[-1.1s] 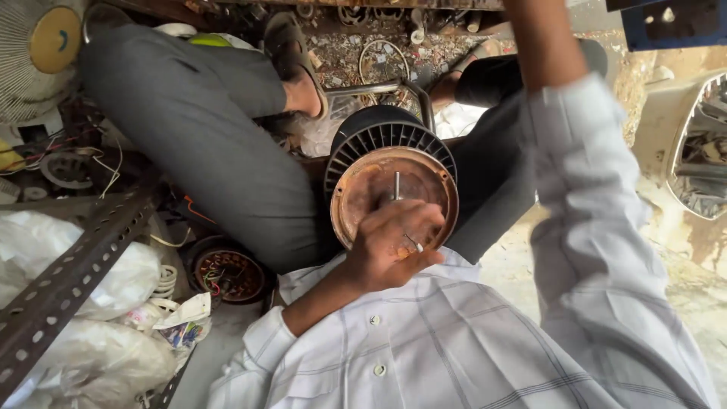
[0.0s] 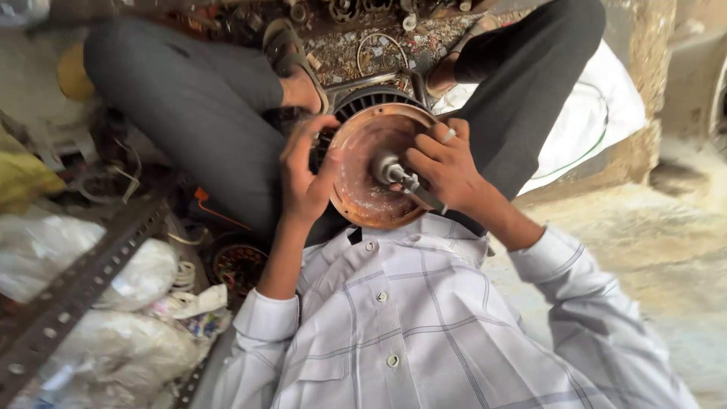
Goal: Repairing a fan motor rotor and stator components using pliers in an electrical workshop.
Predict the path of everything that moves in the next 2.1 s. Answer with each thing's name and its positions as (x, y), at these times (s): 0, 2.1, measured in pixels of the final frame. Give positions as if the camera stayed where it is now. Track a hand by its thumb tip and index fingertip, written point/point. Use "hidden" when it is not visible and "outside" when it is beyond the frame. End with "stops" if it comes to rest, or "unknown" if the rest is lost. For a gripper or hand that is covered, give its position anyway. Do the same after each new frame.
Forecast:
rusty round fan motor cover with shaft: (386, 166) (406, 199)
left hand: (339, 150)/(331, 122) (333, 6)/(330, 11)
right hand: (399, 188)/(410, 165) outside

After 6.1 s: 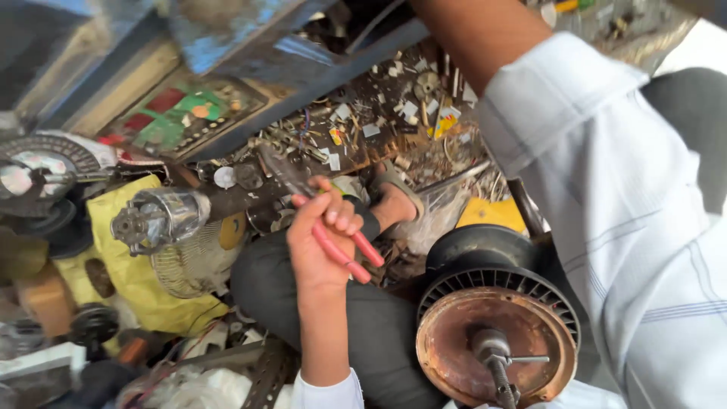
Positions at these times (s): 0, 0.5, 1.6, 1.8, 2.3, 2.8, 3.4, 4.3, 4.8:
rusty round fan motor cover with shaft: (494, 348) (494, 348) (494, 348) (494, 348) (494, 348) (494, 348) (494, 348) (494, 348) (473, 304)
bare steel combination pliers: hidden hidden (517, 152) (498, 186) (421, 387) (421, 399) (451, 394) (453, 398) (457, 392)
left hand: (316, 196)/(318, 185) (327, 203)/(324, 194) outside (444, 263)/(395, 201) outside outside outside outside/(405, 403) outside/(410, 404)

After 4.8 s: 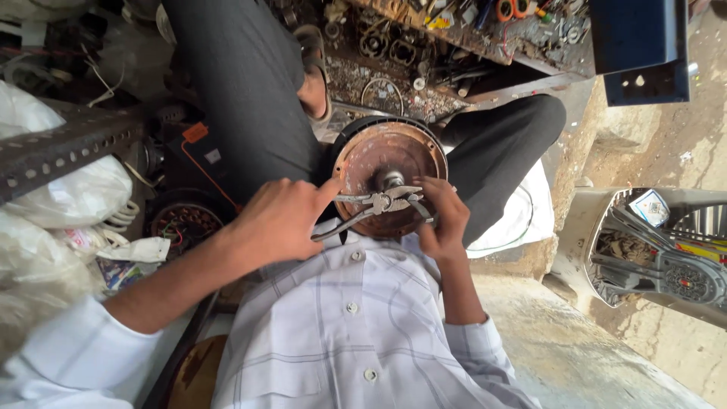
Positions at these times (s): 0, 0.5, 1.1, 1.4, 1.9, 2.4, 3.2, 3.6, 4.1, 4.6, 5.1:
rusty round fan motor cover with shaft: (390, 180) (387, 178) (378, 179) (382, 170) (387, 156) (391, 148) (374, 150) (382, 123) (404, 116) (397, 116) (395, 129)
bare steel combination pliers: (368, 206) (365, 206) (360, 201) (359, 190) (365, 194) (372, 198) (351, 175) (367, 165) (413, 156) (420, 153) (415, 171)
left hand: (318, 238)/(319, 199) (304, 248)/(321, 235) (322, 242)/(325, 244) (311, 231)/(322, 232) (320, 240)/(335, 237) (329, 245)/(347, 239) (287, 197)/(309, 205) (315, 190)/(326, 192) (366, 208)/(390, 199) (433, 192)/(427, 208) (437, 223)/(431, 223)
right hand: (422, 210)/(422, 182) (402, 205)/(407, 191) (392, 206)/(403, 173) (391, 203)/(400, 161) (385, 170)/(400, 145) (381, 159)/(403, 145) (399, 175)/(397, 140) (382, 122)/(397, 100) (402, 128)/(433, 110) (403, 122)/(422, 103) (406, 136)/(418, 117)

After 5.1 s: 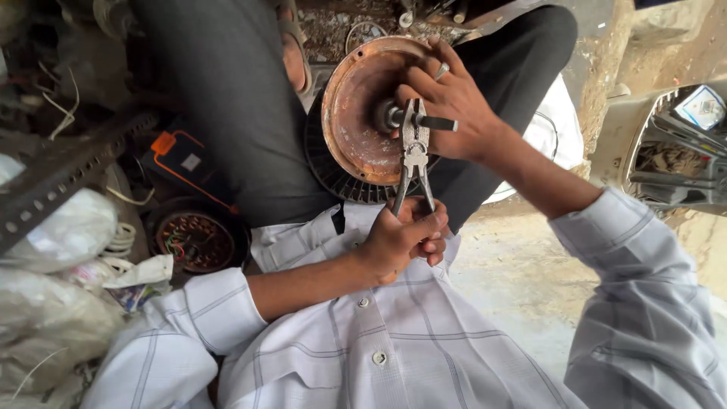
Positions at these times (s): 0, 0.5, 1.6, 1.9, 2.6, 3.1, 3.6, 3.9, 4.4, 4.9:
rusty round fan motor cover with shaft: (385, 111) (392, 106) (379, 117) (379, 111) (379, 111) (380, 106) (379, 90) (369, 109) (374, 115) (389, 126)
bare steel combination pliers: (415, 164) (426, 168) (410, 176) (421, 175) (388, 163) (402, 173) (406, 156) (393, 162) (405, 174) (428, 163)
left hand: (446, 217)/(439, 216) (448, 233)/(431, 228) (422, 239)/(422, 228) (423, 241)/(425, 230) (389, 218)/(388, 221) (397, 238)/(398, 227) (396, 231)/(404, 213) (413, 230)/(419, 210) (446, 208)/(456, 195) (443, 223)/(450, 202)
right hand: (398, 123)/(409, 100) (392, 133)/(421, 102) (392, 134)/(405, 109) (380, 134)/(405, 111) (394, 130)/(401, 105) (379, 131)/(406, 100) (380, 120)/(406, 95) (398, 119)/(392, 97) (465, 173)/(492, 106) (470, 202)/(479, 151)

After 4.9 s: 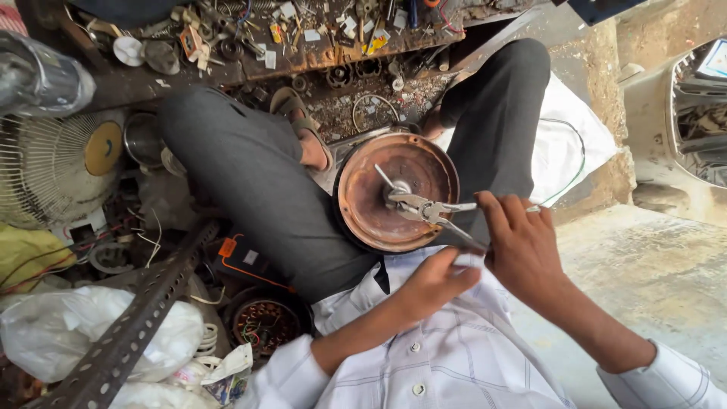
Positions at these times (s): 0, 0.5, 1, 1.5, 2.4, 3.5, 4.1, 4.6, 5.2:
rusty round fan motor cover with shaft: (398, 192) (404, 199) (404, 204) (396, 214) (394, 205) (399, 200) (401, 195) (402, 214) (399, 212)
bare steel combination pliers: (441, 214) (447, 206) (449, 205) (442, 207) (439, 212) (455, 186) (461, 178) (450, 204) (447, 221)
left hand: (467, 266)/(471, 244) (395, 156)/(386, 128) (384, 204)/(405, 142) (408, 167)/(391, 149) (402, 152)/(383, 147) (409, 155)/(384, 152) (411, 142)/(389, 130) (373, 215)/(404, 149) (368, 197)/(379, 160)
right hand: (490, 239)/(483, 193) (486, 219)/(483, 177) (483, 201)/(480, 172) (477, 202)/(467, 171) (467, 207)/(453, 191) (454, 188)/(470, 147) (464, 172)/(477, 141) (486, 186)/(464, 160) (485, 214)/(472, 185)

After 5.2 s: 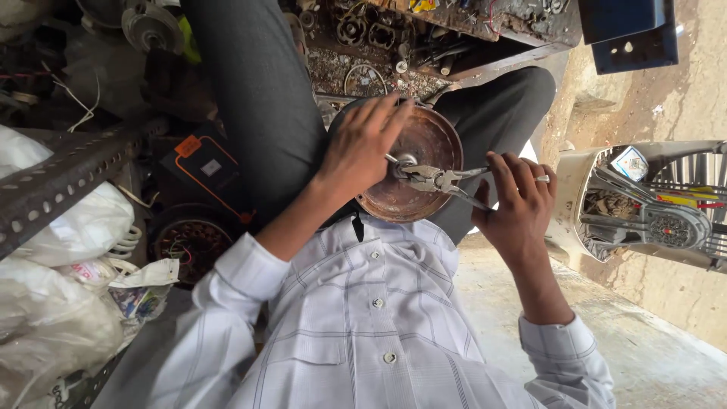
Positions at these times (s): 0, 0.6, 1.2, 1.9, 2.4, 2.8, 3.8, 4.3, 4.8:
rusty round fan motor cover with shaft: (403, 164) (413, 155) (426, 130) (410, 128) (413, 142) (413, 149) (406, 162) stops
bare steel combination pliers: (452, 183) (460, 197) outside hidden hidden hidden hidden hidden hidden
left hand: (378, 138)/(409, 101) (381, 127)/(401, 87) (397, 146)/(412, 91) (415, 147)/(427, 132) (383, 138)/(372, 102) (400, 105)/(403, 63) (387, 116)/(392, 111) (395, 118)/(393, 104) (395, 120)/(387, 96)
right hand: (488, 187)/(492, 153) (491, 233)/(496, 183) outside (445, 123)/(440, 99) (441, 136)/(438, 101) (436, 163)/(442, 142) (439, 186)/(394, 163) (440, 181)/(401, 156) (405, 164)/(407, 154)

